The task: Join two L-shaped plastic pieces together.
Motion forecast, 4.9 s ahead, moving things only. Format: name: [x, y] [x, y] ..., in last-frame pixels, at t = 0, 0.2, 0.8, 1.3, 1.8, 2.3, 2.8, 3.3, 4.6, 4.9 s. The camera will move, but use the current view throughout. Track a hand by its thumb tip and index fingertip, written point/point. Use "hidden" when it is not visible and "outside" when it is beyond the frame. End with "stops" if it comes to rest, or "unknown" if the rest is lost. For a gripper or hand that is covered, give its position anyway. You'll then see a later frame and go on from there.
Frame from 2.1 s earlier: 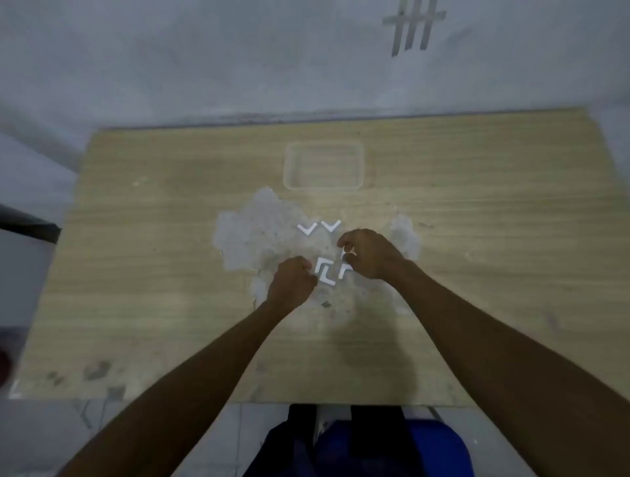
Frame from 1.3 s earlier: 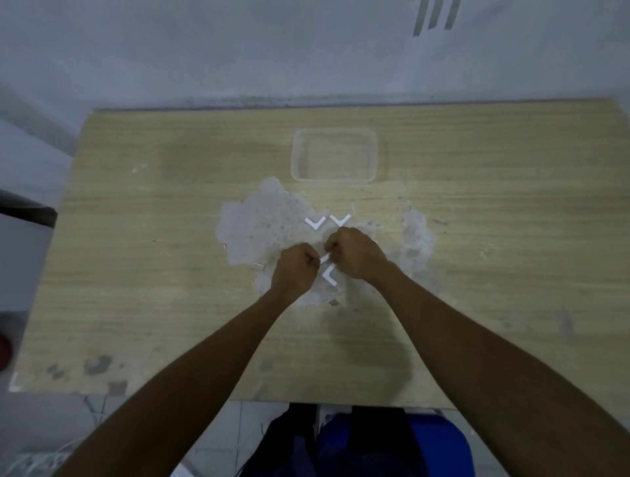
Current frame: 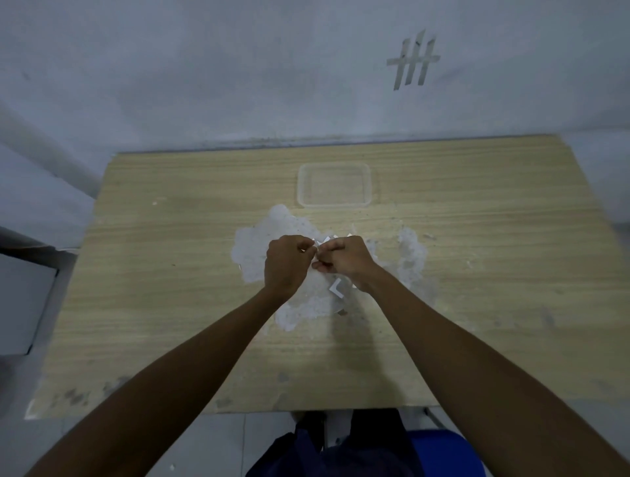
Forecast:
L-shaped plastic corner piece: [316, 247] [318, 248] [315, 245] [317, 248] [325, 243] [326, 238] [332, 242] [333, 240] [333, 233] [331, 233]
left hand: [312, 245]/[310, 240] [315, 248]/[313, 244] [313, 243]/[312, 238] [314, 244]/[313, 239] [322, 237]/[320, 227] [326, 236]/[328, 231] [329, 242]/[322, 234] [329, 239]/[332, 237] [334, 240]/[340, 233] [333, 241]/[342, 228]
right hand: [319, 258]/[316, 258] [322, 260]/[319, 258] [318, 257]/[315, 254] [321, 258]/[317, 256] [328, 252]/[322, 251] [332, 250]/[328, 249] [336, 249]/[336, 239] [337, 236]/[329, 230] [338, 226]/[345, 224] [337, 224]/[345, 224]

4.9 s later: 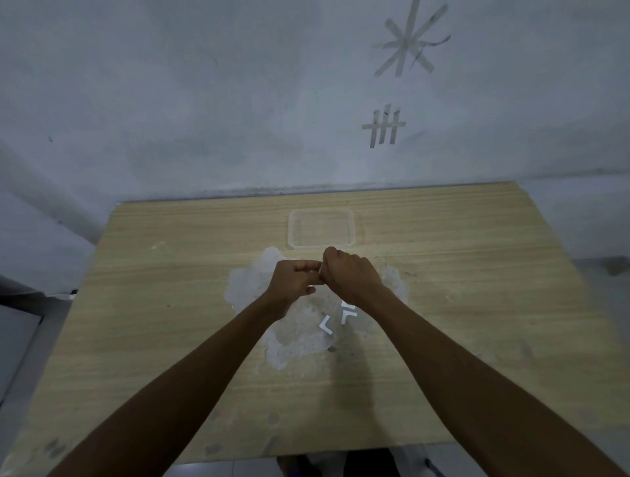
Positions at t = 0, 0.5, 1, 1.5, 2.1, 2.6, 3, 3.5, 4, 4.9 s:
L-shaped plastic corner piece: [318, 271] [314, 272] [313, 269] [314, 269] [314, 267] [312, 271] [310, 273] [308, 274] stops
left hand: [320, 278]/[327, 267] [318, 281]/[316, 271] [316, 277]/[317, 270] [314, 277]/[311, 270] [313, 279]/[311, 267] [311, 278]/[309, 270] [309, 281]/[308, 275] [308, 283]/[303, 275] [309, 284]/[307, 274] [307, 283]/[302, 267]
right hand: [323, 263]/[331, 263] [318, 264]/[330, 264] [316, 264]/[326, 268] [319, 266]/[325, 270] [317, 265]/[317, 258] [319, 267]/[317, 272] [317, 270]/[316, 279] [314, 272]/[314, 277] [319, 277]/[324, 289] [313, 269]/[315, 279]

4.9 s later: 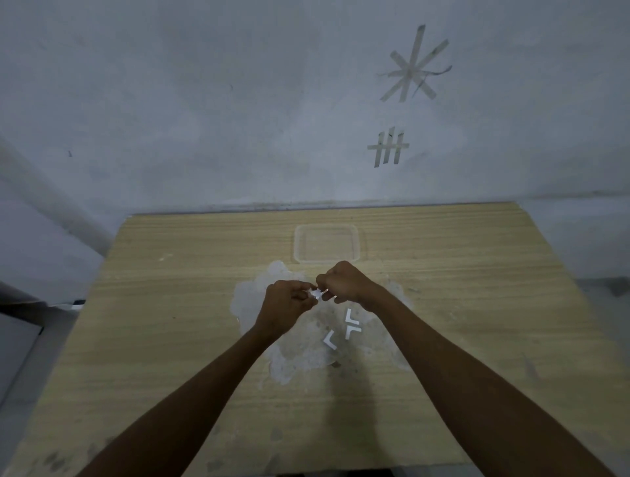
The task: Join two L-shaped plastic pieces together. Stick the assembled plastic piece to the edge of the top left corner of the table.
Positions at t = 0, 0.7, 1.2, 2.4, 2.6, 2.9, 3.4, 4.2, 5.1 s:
L-shaped plastic corner piece: [314, 293] [300, 300] [290, 307] [283, 266] [266, 261] [246, 258] [190, 240] [135, 231] [116, 213]
left hand: [314, 297]/[309, 282] [302, 303]/[301, 292] [301, 315]/[299, 307] [273, 266]/[282, 265] [258, 257]/[268, 265] [237, 253]/[249, 264] [185, 243]/[189, 242] [129, 238]/[133, 238] [115, 223]/[115, 222]
right hand: [320, 283]/[322, 293] [321, 287]/[323, 297] [342, 309]/[342, 307] [290, 267]/[291, 258] [271, 259]/[273, 249] [251, 254]/[256, 249] [201, 236]/[206, 236] [144, 230]/[149, 228] [126, 215]/[128, 215]

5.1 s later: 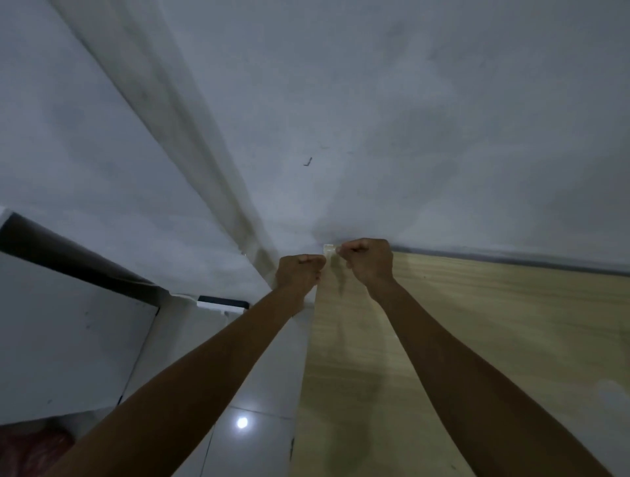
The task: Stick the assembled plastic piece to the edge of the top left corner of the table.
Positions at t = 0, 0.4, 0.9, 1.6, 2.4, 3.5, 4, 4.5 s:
left hand: [323, 263]/[326, 262] [307, 258]/[315, 254] [320, 259]/[321, 257] [323, 259]/[321, 258] [326, 248]/[325, 257] [313, 298]/[311, 304] [340, 348]/[311, 317] [514, 427]/[437, 338]
right hand: [338, 250]/[339, 250] [336, 242]/[333, 244] [339, 242]/[336, 247] [338, 242]/[337, 248] [328, 238]/[341, 252] [343, 286]/[349, 283] [408, 373]/[431, 337] [612, 422]/outside

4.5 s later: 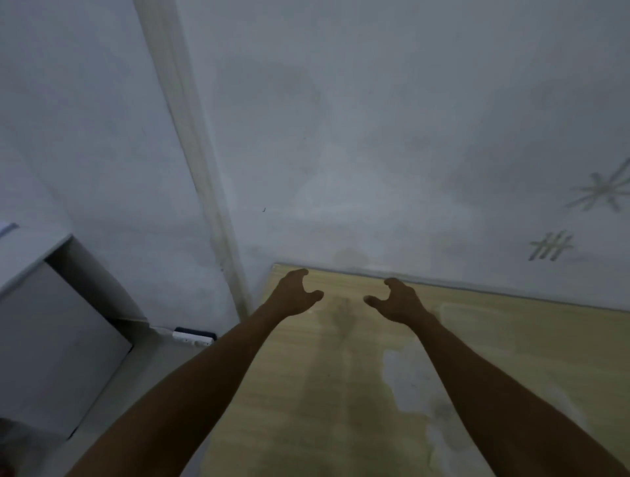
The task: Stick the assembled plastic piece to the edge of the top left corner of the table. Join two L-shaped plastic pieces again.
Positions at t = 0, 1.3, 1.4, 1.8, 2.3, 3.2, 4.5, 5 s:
L-shaped plastic corner piece: [515, 422] [515, 422] [515, 422] [515, 422] [515, 422] [515, 422] [532, 394] [525, 360]
left hand: [322, 291]/[304, 269] [438, 372]/[424, 345] [454, 378]/[438, 350] [465, 397]/[447, 369] [463, 395]/[454, 386] [508, 421]/[493, 403] [505, 393]/[509, 397] [523, 366]/[519, 368]
right hand: [363, 298]/[387, 281] [519, 405]/[536, 390] [531, 408]/[546, 392] [533, 410]/[545, 393] [568, 434]/[550, 401] [533, 421]/[518, 399] [535, 405]/[548, 394] [534, 368]/[539, 360]

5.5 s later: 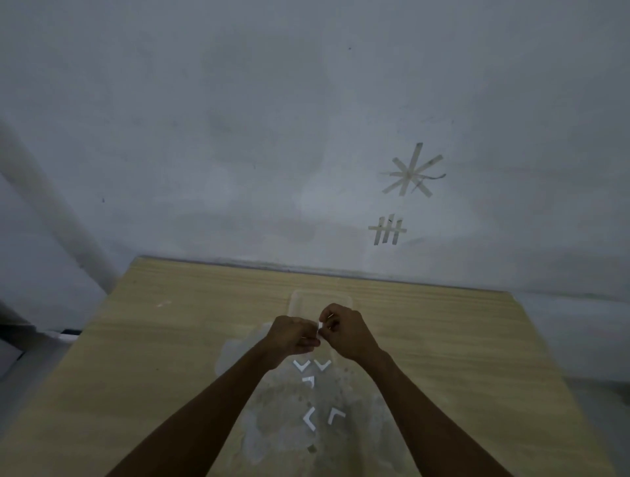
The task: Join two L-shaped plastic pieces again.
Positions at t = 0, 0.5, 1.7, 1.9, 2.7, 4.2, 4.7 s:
L-shaped plastic corner piece: [320, 327] [320, 325] [326, 341] [323, 340] [318, 340] [313, 337] [316, 331]
left hand: [316, 331]/[320, 330] [316, 326]/[319, 331] [319, 341]/[324, 345] [319, 342]/[322, 346] [315, 342]/[319, 343] [312, 342]/[316, 341] [310, 334]/[314, 335]
right hand: [324, 331]/[322, 324] [319, 325]/[316, 316] [324, 339]/[320, 337] [324, 340]/[319, 338] [319, 340]/[315, 337] [312, 340]/[315, 336] [312, 331]/[311, 328]

